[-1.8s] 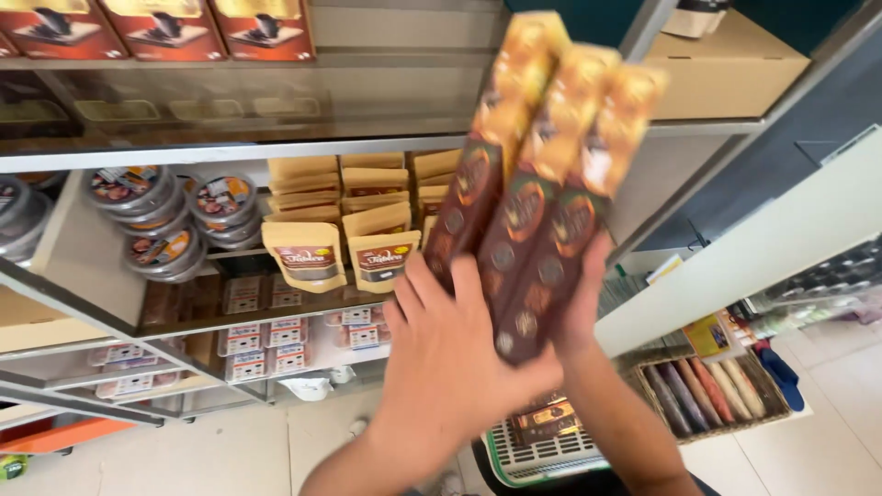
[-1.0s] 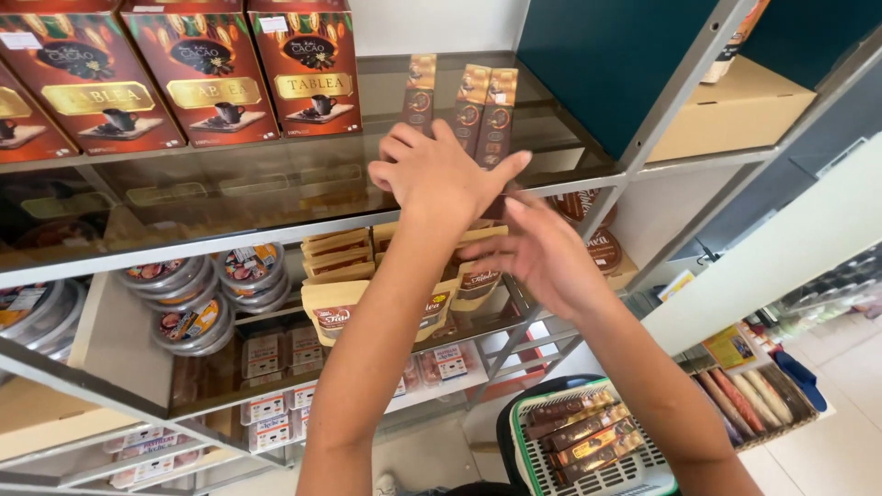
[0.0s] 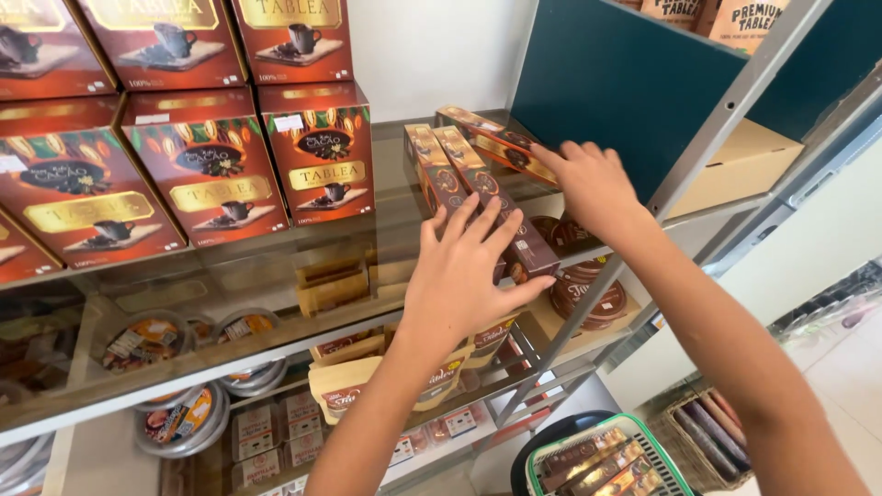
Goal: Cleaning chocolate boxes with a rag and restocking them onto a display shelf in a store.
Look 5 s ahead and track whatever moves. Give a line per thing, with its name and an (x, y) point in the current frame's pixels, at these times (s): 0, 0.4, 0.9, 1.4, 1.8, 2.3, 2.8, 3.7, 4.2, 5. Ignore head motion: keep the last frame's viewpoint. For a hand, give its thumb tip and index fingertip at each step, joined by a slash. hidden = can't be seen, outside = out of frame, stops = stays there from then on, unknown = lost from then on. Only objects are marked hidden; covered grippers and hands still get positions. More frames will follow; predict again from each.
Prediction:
long brown and gold chocolate box: (503, 145) (459, 118) (432, 141) (466, 136) (466, 136) (466, 136) (449, 138) (444, 127) stops
pair of long brown and gold chocolate boxes: (469, 196) (460, 192) (452, 202) (472, 208) (468, 201) (447, 172) (441, 167) (438, 161) (441, 156) (435, 154)
left hand: (550, 284)/(512, 215) (560, 273)/(514, 212) (579, 247)/(520, 200) (516, 258)/(478, 199) (480, 227)/(463, 165) (443, 124)/(400, 125) (410, 104)/(346, 123) (388, 101)/(334, 128) (373, 96)/(328, 126) (390, 106)/(337, 123)
right hand: (562, 193)/(540, 146) (513, 143)/(494, 113) (490, 146)/(453, 126) (505, 211)/(488, 177) (506, 247)/(477, 169) (494, 218)/(471, 134) (481, 195)/(479, 123) (488, 99)/(490, 113) (518, 80)/(498, 96) (501, 97)/(499, 105)

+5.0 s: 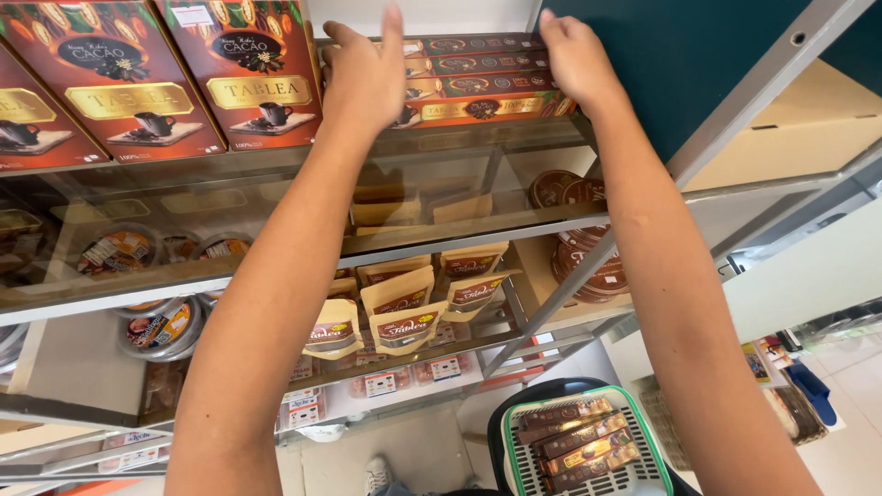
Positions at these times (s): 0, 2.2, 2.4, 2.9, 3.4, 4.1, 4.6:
long brown and gold chocolate box: (441, 45) (422, 44) (414, 46) (419, 48) (427, 52) (412, 47) (418, 49)
pair of long brown and gold chocolate boxes: (446, 84) (431, 82) stops
right hand: (546, 14)/(544, 26) (481, 77)/(486, 35) (476, 145)/(479, 38) (455, 120)/(486, 40) stops

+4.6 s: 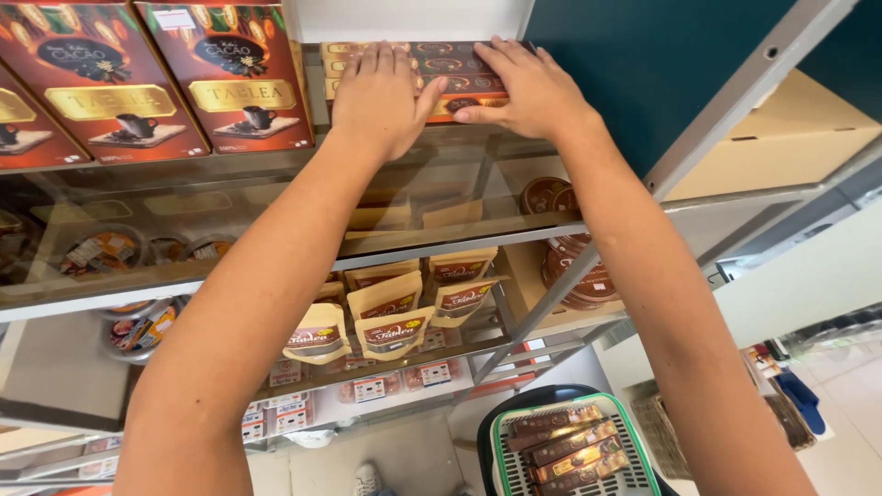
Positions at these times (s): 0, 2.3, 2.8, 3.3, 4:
long brown and gold chocolate box: (427, 50) hidden hidden hidden (401, 30)
pair of long brown and gold chocolate boxes: (434, 83) hidden hidden hidden (409, 70)
pair of long brown and gold chocolate boxes: hidden (587, 460) (579, 465) (583, 439) (597, 448)
right hand: (456, 123)/(483, 39) (548, 414)/(576, 452) (534, 425)/(573, 459) (573, 436)/(577, 442) (528, 466)/(554, 425)

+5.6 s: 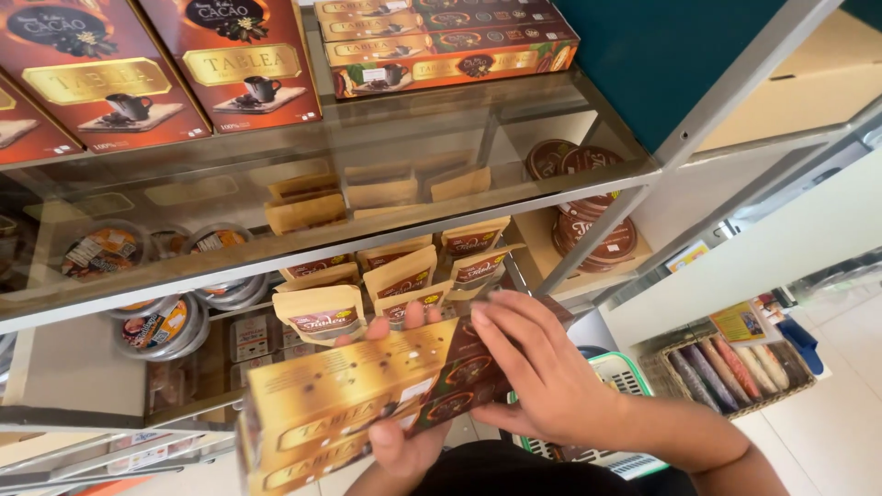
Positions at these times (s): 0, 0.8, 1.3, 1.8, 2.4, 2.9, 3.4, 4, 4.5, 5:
pair of long brown and gold chocolate boxes: (420, 386) (406, 322) (457, 159) (459, 110) (450, 103) (447, 97) (444, 82) (438, 92) (465, 89) (466, 89)
left hand: (373, 425)/(348, 335) (463, 381)/(386, 255) (332, 329)/(252, 278) (301, 345)/(236, 306) (312, 339)/(258, 304) (321, 336)/(272, 301) (296, 348)/(272, 302) (311, 342)/(281, 301) (358, 126)/(328, 88) (355, 47)/(307, 55)
right hand: (475, 400)/(479, 317) (514, 339)/(470, 227) (550, 213)/(507, 114) (537, 150)/(490, 73) (495, 161)/(467, 57) (471, 139)/(467, 49) (504, 83)/outside (455, 131)/(451, 46) outside/(601, 2) outside/(587, 9)

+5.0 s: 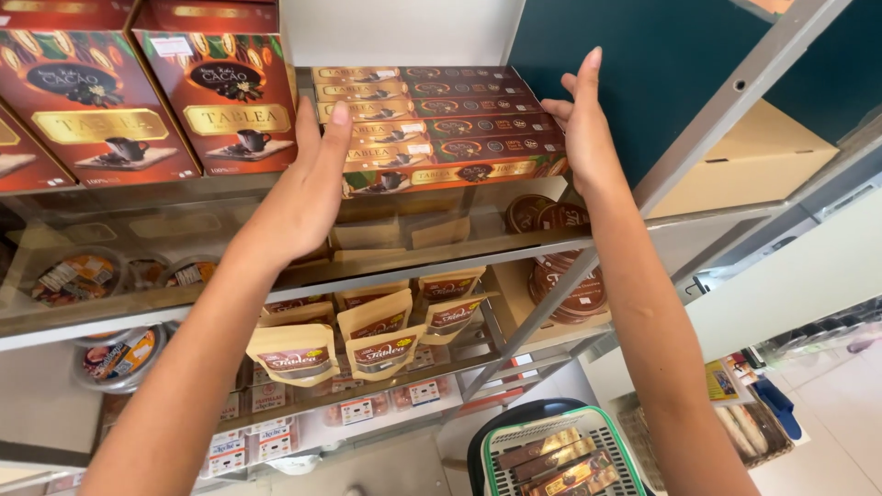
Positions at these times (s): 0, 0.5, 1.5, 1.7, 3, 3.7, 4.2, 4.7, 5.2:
left hand: (338, 109)/(300, 104) (327, 94)/(299, 93) (394, 180)/(324, 95) (395, 180)/(305, 102) (362, 129)/(336, 101) (355, 83)/(299, 90) (358, 35)/(280, 26) (362, 37)/(280, 43) (362, 36)/(284, 40)
right hand: (596, 63)/(567, 77) (591, 65)/(561, 70) (588, 62)/(563, 67) (585, 60)/(557, 71) (550, 39)/(537, 61) (553, 44)/(531, 65) (550, 31)/(526, 63) stops

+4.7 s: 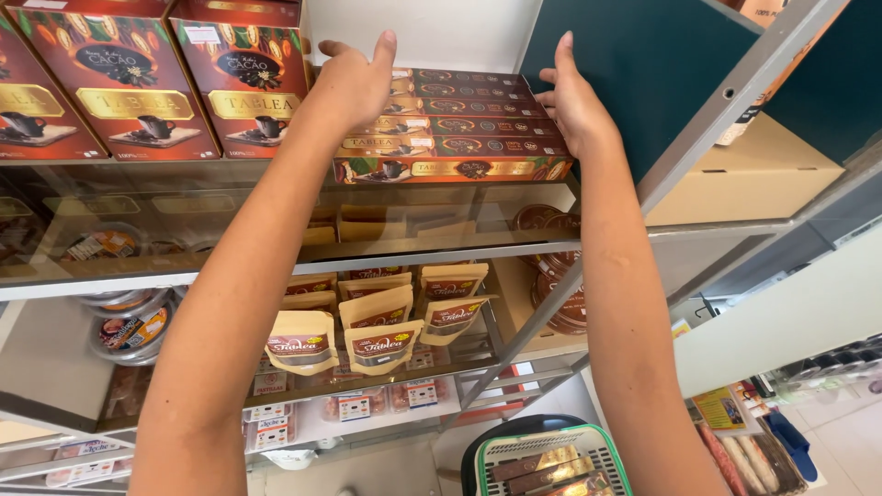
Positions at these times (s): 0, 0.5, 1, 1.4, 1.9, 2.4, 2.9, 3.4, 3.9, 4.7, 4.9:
long brown and gold chocolate box: (426, 76) (427, 77) (430, 79) (431, 79) (430, 83) (429, 73) (429, 66) (430, 68) (414, 59) hidden hidden
pair of long brown and gold chocolate boxes: (434, 99) (435, 100) (438, 103) (439, 101) (438, 105) (437, 96) (437, 89) (437, 90) (423, 83) hidden hidden
left hand: (388, 35)/(314, 38) (388, 35)/(318, 36) (395, 43)/(331, 46) (395, 43)/(330, 52) (397, 46)/(326, 43) (407, 92)/(376, 56) (392, 98)/(370, 68) (395, 80)/(376, 69) (320, 196)/(303, 142) (474, 439)/(481, 406) outside
right hand: (569, 41)/(543, 69) (566, 43)/(546, 70) (570, 47)/(545, 73) (573, 49)/(539, 74) (569, 50)/(539, 75) (492, 84)/(508, 65) (482, 100)/(491, 74) (488, 70)/(495, 82) (519, 26)/(501, 30) (581, 465)/(625, 456) outside

